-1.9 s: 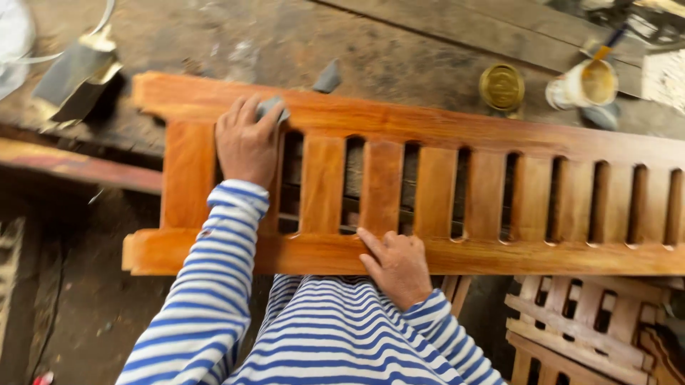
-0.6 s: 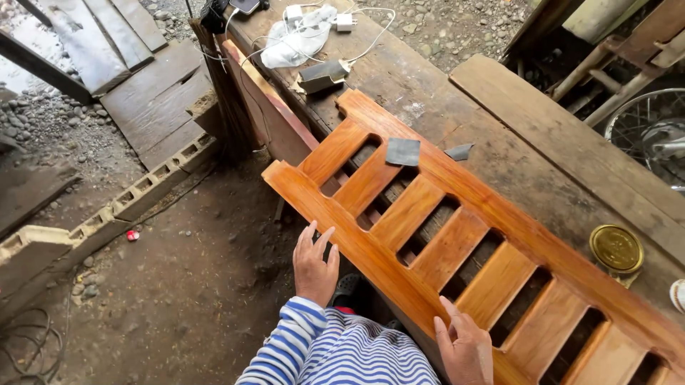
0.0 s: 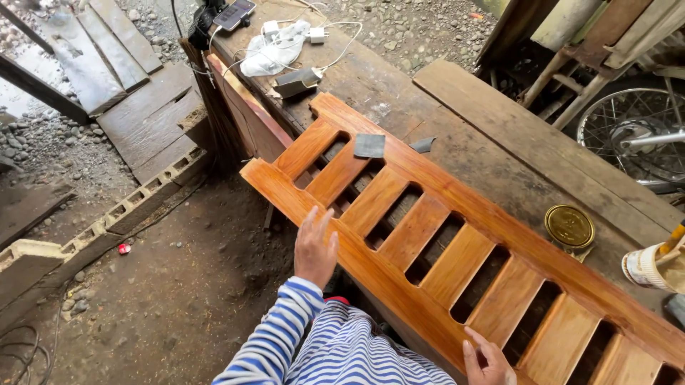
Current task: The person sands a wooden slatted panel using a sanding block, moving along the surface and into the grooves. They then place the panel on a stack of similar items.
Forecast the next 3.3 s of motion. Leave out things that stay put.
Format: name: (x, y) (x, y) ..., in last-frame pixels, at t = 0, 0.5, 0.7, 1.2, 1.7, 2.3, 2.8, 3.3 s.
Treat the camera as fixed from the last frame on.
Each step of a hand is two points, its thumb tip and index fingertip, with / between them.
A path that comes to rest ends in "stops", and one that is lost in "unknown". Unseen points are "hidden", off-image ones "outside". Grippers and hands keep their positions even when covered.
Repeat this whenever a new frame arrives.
rolled dark grey sandpaper sheet: (296, 82) (296, 82) (296, 82) (300, 80) (291, 95) (337, 211) (316, 233) (341, 292)
left hand: (335, 235)/(331, 210) (299, 152)/(282, 127) (280, 125)/(261, 99) (300, 101)/(282, 72) (287, 104)/(282, 96) (307, 201)/(316, 197) (301, 219)/(321, 232) (323, 299)/(340, 292)
right hand: (466, 342)/(467, 327) (473, 325)/(476, 316) (446, 292)/(452, 284) (389, 279)/(396, 273) (370, 248)/(376, 245) (349, 221)/(360, 214) (316, 234)/(338, 220) (346, 306)/(352, 302)

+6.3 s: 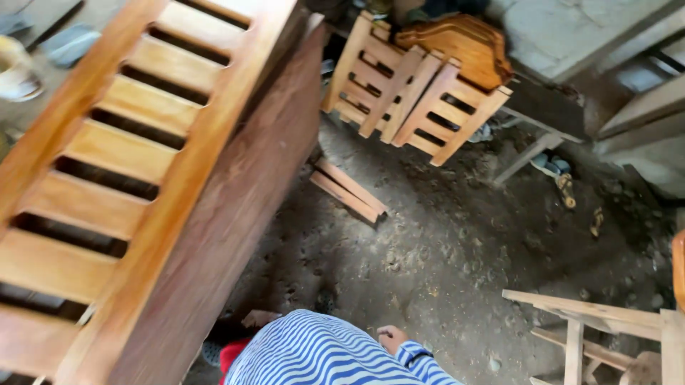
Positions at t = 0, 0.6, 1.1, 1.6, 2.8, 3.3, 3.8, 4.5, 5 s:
wooden stick wrapped in reddish-brown sandpaper: hidden hidden hidden hidden hidden hidden hidden (549, 57) (561, 103)
left hand: (52, 343)/(41, 327) (196, 182)/(201, 167) (411, 158)/(415, 155) (368, 226)/(365, 221) (431, 152)/(420, 155) unknown
right hand: (380, 335)/(376, 331) (405, 374)/(404, 377) (448, 298)/(444, 303) (538, 287)/(533, 287) (529, 122)/(527, 124) (505, 63)/(501, 64) (494, 73)/(492, 77) (547, 50)/(545, 56) (571, 101)/(566, 104)

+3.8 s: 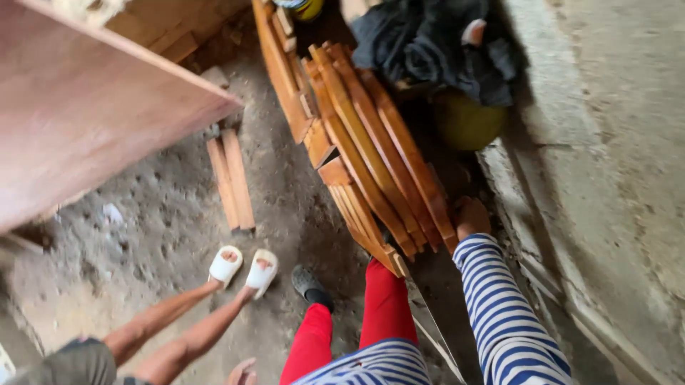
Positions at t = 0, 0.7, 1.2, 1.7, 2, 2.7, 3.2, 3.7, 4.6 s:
wooden stick wrapped in reddish-brown sandpaper: hidden (444, 298) outside outside (153, 384) (86, 341) outside outside (18, 326)
left hand: (254, 378)/(254, 360) (283, 351)/(290, 337) outside/(224, 377) outside/(169, 384) outside (67, 373)/(69, 342) outside outside (12, 323)/(28, 321)
right hand: (458, 210)/(455, 212) (449, 289)/(447, 289) outside outside (163, 371)/(170, 344) (89, 317)/(102, 318) outside outside outside

